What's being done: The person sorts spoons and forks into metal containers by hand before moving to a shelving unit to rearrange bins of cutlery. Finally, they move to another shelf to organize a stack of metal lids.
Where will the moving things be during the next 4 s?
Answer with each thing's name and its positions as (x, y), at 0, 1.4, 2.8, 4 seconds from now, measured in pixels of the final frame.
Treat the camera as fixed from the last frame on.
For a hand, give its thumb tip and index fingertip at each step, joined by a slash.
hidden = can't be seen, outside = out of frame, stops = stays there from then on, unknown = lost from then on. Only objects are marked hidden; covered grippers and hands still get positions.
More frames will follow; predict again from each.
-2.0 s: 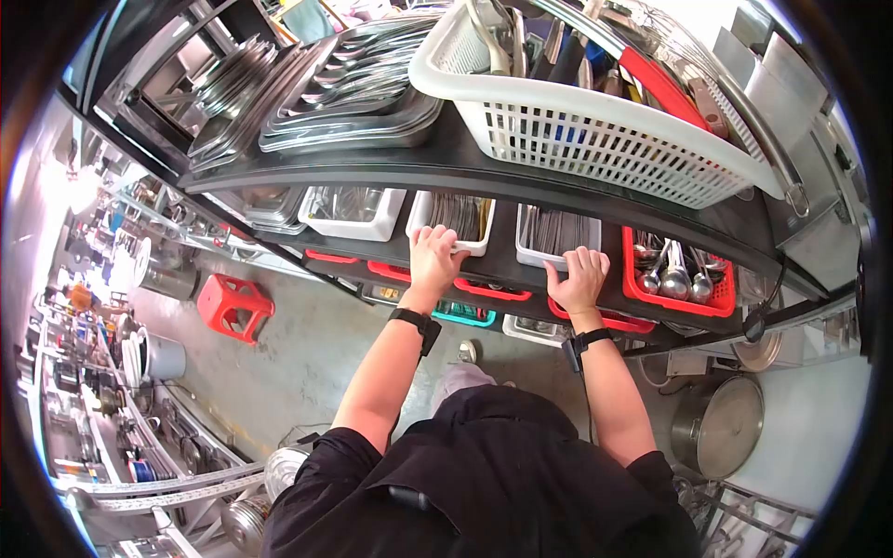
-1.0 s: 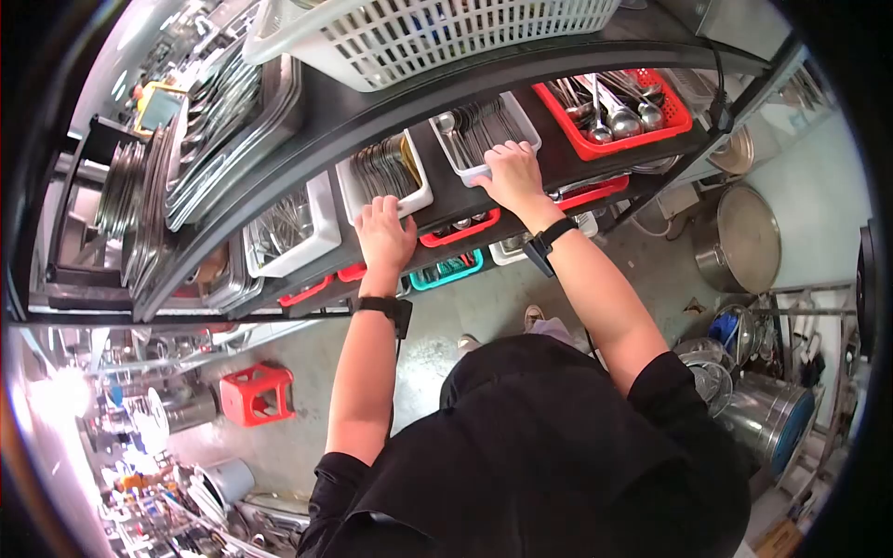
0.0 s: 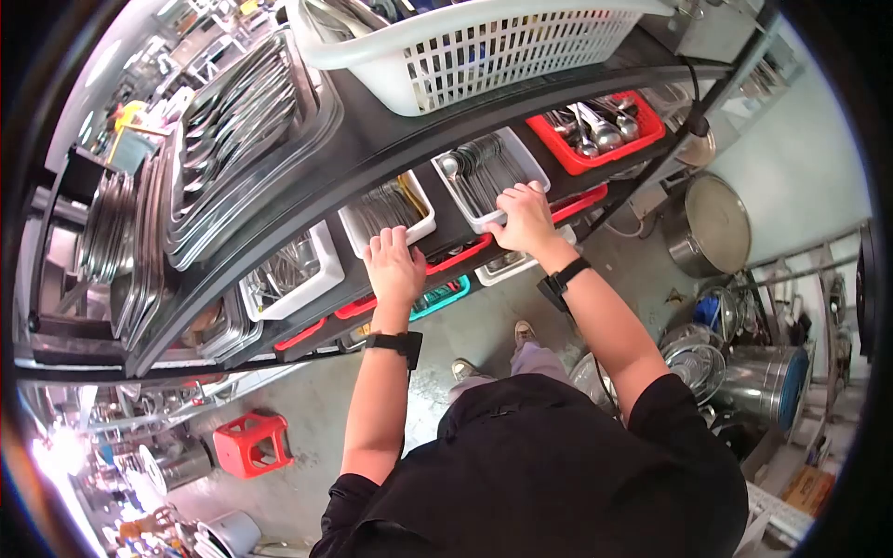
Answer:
left hand: (415, 250)/(404, 232) (415, 270)/(397, 233) (326, 351)/(318, 338) (383, 297)/(381, 292)
right hand: (488, 229)/(505, 217) (479, 206)/(487, 189) (516, 309)/(514, 292) (566, 359)/(571, 345)

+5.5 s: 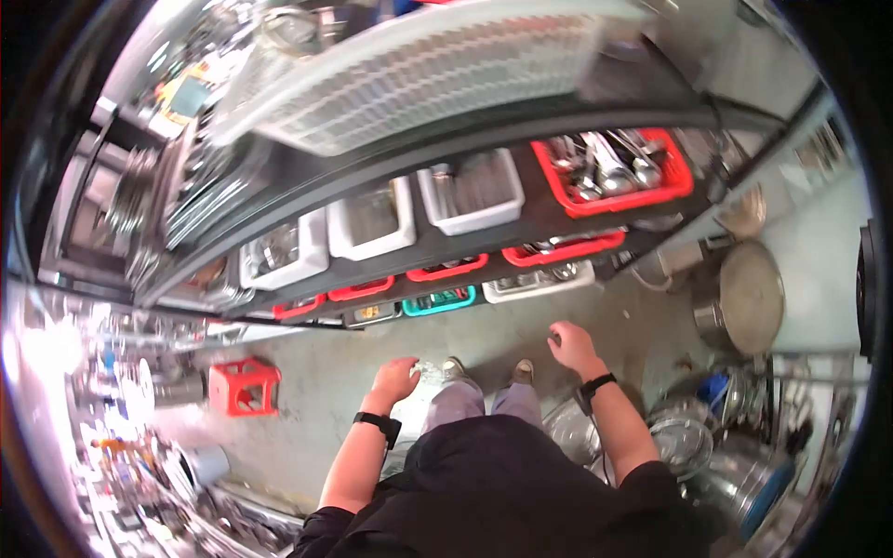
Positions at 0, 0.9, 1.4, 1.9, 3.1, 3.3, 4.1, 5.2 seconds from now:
left hand: (418, 373)/(416, 361) (330, 439)/(324, 427) (292, 454)/(289, 448) (240, 431)/(241, 430) (216, 361)/(221, 355) (221, 384)/(228, 381) (238, 508)/(246, 513) (233, 528)/(240, 531)
right hand: (550, 340)/(552, 330) (365, 375)/(365, 362) (299, 383)/(299, 373) (230, 364)/(230, 358) (230, 420)/(237, 418) (232, 458)/(239, 461) (228, 529)/(232, 533) outside

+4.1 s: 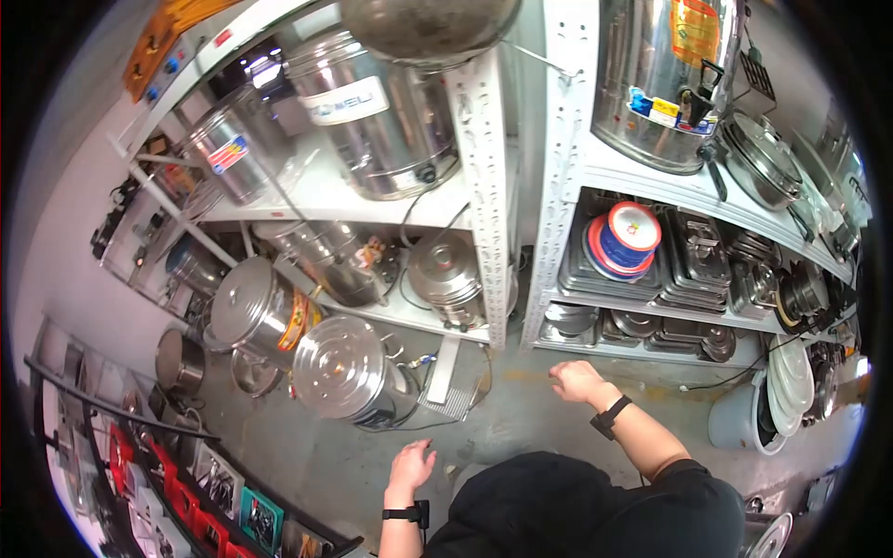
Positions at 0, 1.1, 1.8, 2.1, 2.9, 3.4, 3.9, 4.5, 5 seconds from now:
left hand: (433, 453)/(427, 439) (536, 393)/(526, 383) (542, 426)/(527, 418) (508, 477)/(491, 472) outside outside (273, 521)/(269, 519) (183, 501)/(177, 499) (166, 522)/(160, 527)
right hand: (555, 389)/(552, 375) (624, 247)/(634, 203) (615, 255)/(613, 241) (548, 344)/(551, 338) (375, 527)/(371, 521) (293, 472)/(292, 466) (260, 424)/(260, 419) (199, 413)/(199, 408) (174, 430)/(173, 426)

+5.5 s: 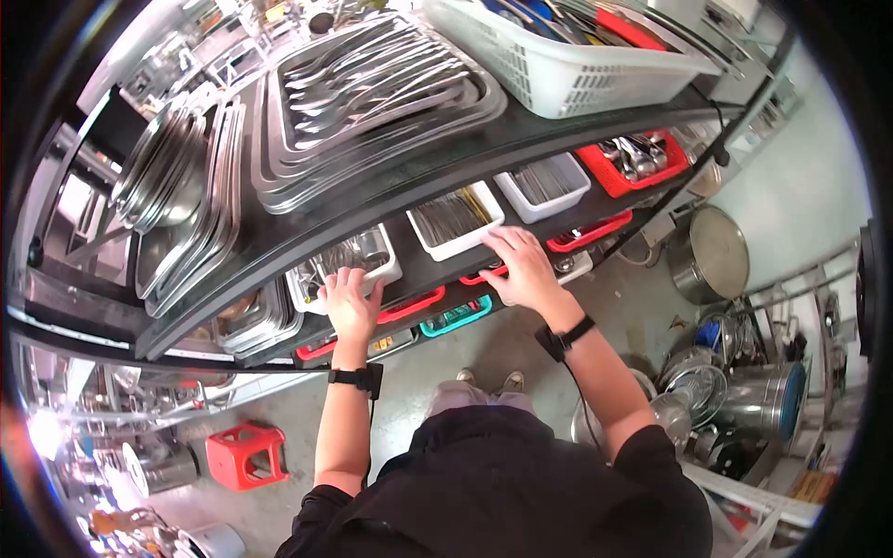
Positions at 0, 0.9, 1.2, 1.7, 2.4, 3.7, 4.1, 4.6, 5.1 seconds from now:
right hand: (487, 275)/(488, 242) (456, 248)/(469, 237) stops

